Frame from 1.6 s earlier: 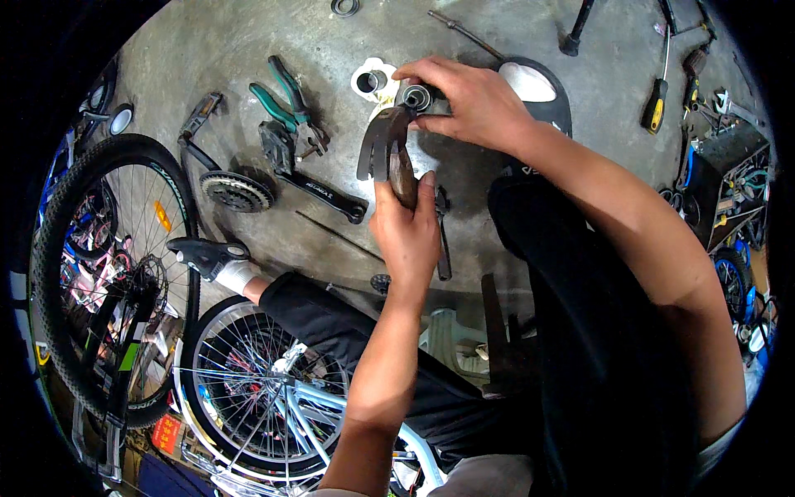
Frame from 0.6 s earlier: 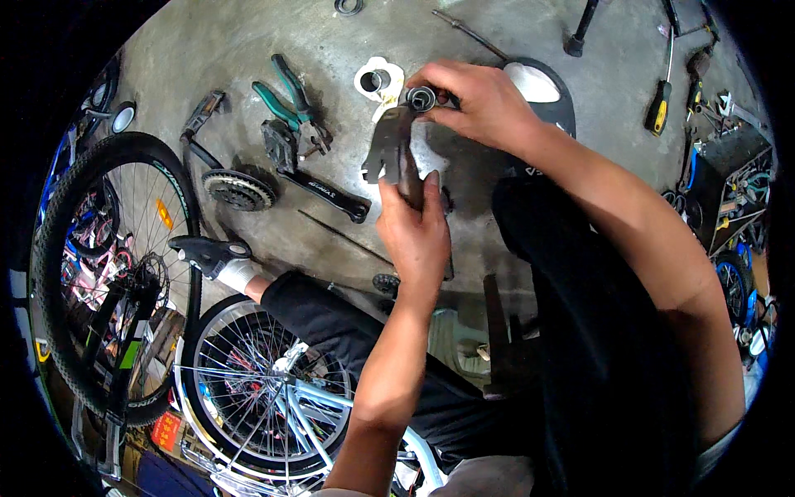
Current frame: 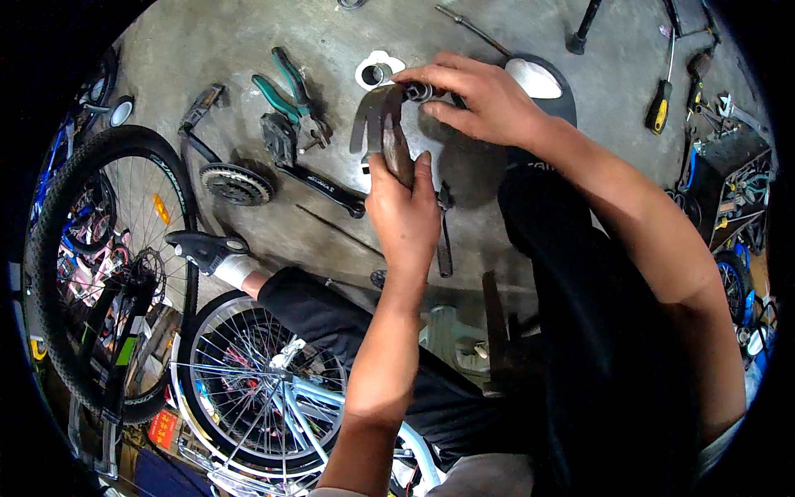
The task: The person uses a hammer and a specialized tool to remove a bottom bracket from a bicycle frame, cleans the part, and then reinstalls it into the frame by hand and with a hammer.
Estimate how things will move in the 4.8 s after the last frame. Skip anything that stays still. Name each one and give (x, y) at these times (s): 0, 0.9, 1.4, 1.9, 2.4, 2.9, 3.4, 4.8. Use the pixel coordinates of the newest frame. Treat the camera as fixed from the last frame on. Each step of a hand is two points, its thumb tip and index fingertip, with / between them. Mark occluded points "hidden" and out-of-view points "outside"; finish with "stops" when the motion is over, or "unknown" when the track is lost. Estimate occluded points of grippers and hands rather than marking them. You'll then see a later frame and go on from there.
claw hammer with wooden handle: (386, 129) (393, 139) (388, 126) (399, 135) (391, 187) (405, 270) (426, 275) (426, 275)
black and silver bottom bracket cartridge: (421, 91) (425, 90) (424, 92) (432, 93) (428, 89) (438, 64) (416, 113) (393, 110)
left hand: (425, 154)/(402, 162) (429, 158)/(402, 159) (426, 153)/(400, 157) (437, 156)/(402, 155) (428, 206)/(416, 216) (421, 275)/(396, 267) (365, 142)/(379, 125) (390, 130)/(390, 104)
right hand: (432, 112)/(401, 73) (419, 111)/(431, 74) (428, 114)/(418, 80) (430, 113)/(437, 80) (426, 106)/(435, 73) (432, 73)/(448, 44) (442, 129)/(433, 85) (448, 103)/(436, 98)

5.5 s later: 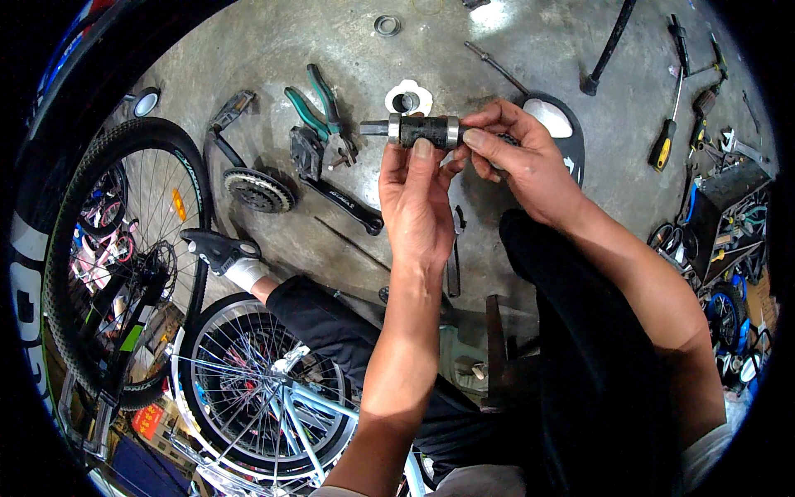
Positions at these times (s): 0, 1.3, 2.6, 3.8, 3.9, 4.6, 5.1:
claw hammer with wooden handle: (442, 291) (442, 291) hidden (398, 180) (396, 178) (407, 160) (423, 185)
black and silver bottom bracket cartridge: (422, 132) (434, 118) (456, 128) stops
left hand: (418, 144)/(419, 129) (454, 127)/(435, 112) (431, 230)/(394, 216) (420, 185)/(399, 186) (419, 181)/(396, 182) (429, 164)/(406, 160) (442, 188)/(419, 181)
right hand: (472, 134)/(465, 129) (461, 130)/(468, 119) (460, 142)/(455, 112) stops

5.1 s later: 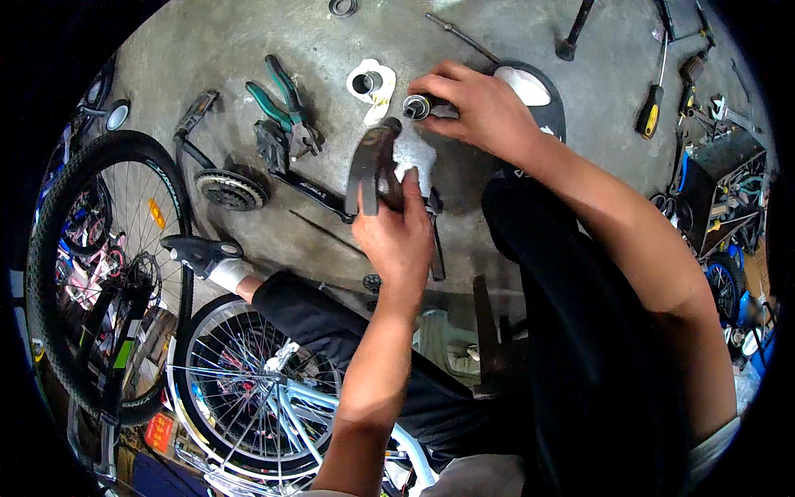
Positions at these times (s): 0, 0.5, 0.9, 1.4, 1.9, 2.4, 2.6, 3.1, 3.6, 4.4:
claw hammer with wooden handle: (379, 169) (363, 146) (365, 159) (345, 151) (406, 178) (415, 169) (398, 151) (421, 156) (381, 133) (426, 161)
left hand: (410, 170)/(385, 164) (393, 150)/(372, 150) (399, 160)/(376, 159) (387, 149)/(367, 152) (420, 185)/(404, 177) (428, 171)/(410, 165) (421, 166)/(404, 161) (434, 170)/(418, 167) (397, 145)/(385, 136) (433, 172)/(422, 162)

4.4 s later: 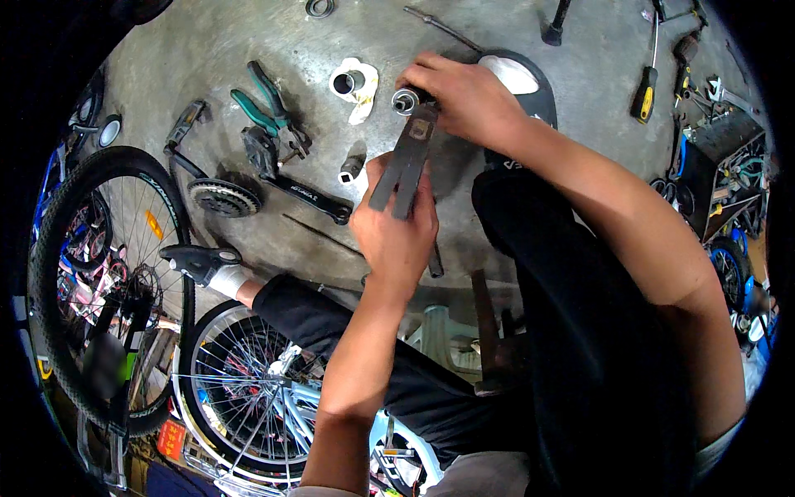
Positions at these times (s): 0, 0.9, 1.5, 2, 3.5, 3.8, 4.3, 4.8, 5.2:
claw hammer with wooden handle: (409, 159) (356, 148) (338, 140) (361, 121) (430, 264) stops
black and silver bottom bracket cartridge: (409, 101) (408, 106) (414, 106) (416, 107) (391, 72) (383, 84) (374, 83) (376, 80) (383, 83)
left hand: (420, 169)/(409, 160) (385, 149)/(372, 148) (378, 139)/(365, 135) (379, 137)/(365, 139) (399, 137)/(378, 125) (381, 127)/(378, 128) (390, 127)/(405, 123) (392, 127)/(405, 124) (402, 119)/(423, 121)
right hand: (424, 111)/(413, 84) (426, 113)/(406, 88) (428, 110)/(406, 89) (433, 112)/(407, 88) (389, 100)/(394, 90) (383, 107)/(385, 103) (395, 76)/(382, 86) (388, 79)/(385, 99) (391, 81)/(387, 99)

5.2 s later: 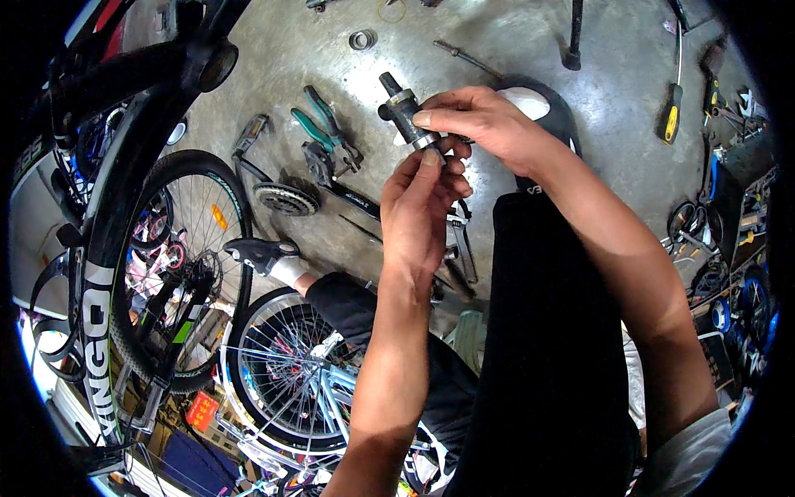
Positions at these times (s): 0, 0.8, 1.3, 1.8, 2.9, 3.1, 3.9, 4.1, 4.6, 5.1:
black and silver bottom bracket cartridge: (411, 118) (297, 112) (293, 119) (258, 95) (234, 75) (230, 77) (227, 84) (227, 81) stops
left hand: (427, 150)/(447, 149) (322, 161)/(348, 138) (310, 170)/(336, 149) (279, 140)/(303, 115) (252, 123)/(272, 97) (246, 126)/(271, 95) (248, 116)/(274, 92) (248, 114)/(275, 89) (242, 106)/(266, 82) (231, 104)/(257, 80)
right hand: (414, 120)/(417, 130) (420, 114)/(411, 114) (420, 142)/(410, 135) (418, 129)/(408, 125) (417, 123)/(409, 125) (406, 114)/(408, 127) (225, 71)/(267, 104) (223, 67)/(263, 101) (226, 59)/(260, 97) (222, 70)/(257, 106)

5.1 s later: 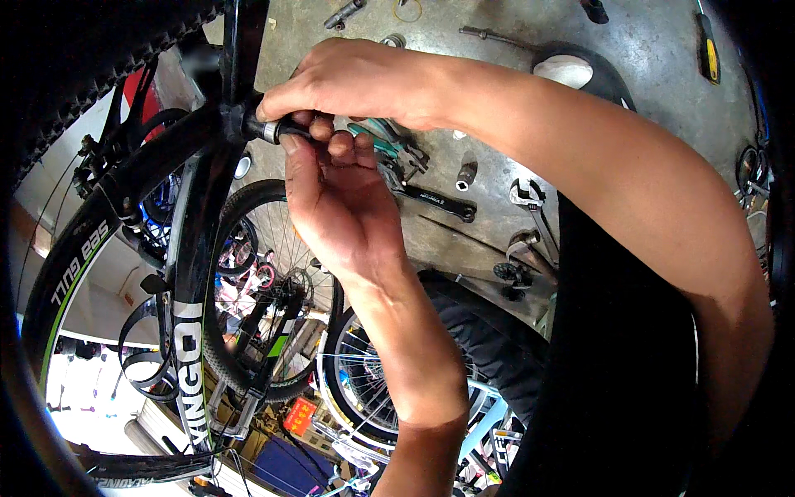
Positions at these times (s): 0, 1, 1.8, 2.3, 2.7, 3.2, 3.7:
left hand: (277, 147)/(295, 119) (265, 143)/(279, 117) (263, 138)/(280, 113) (263, 139)/(279, 116) (259, 137)/(274, 109) stops
right hand: (256, 122)/(303, 142) (255, 109)/(286, 130) (286, 96)/(285, 108) (284, 101)/(286, 113) (358, 95)/(352, 101) (458, 119)/(450, 122) (475, 131)/(466, 132)

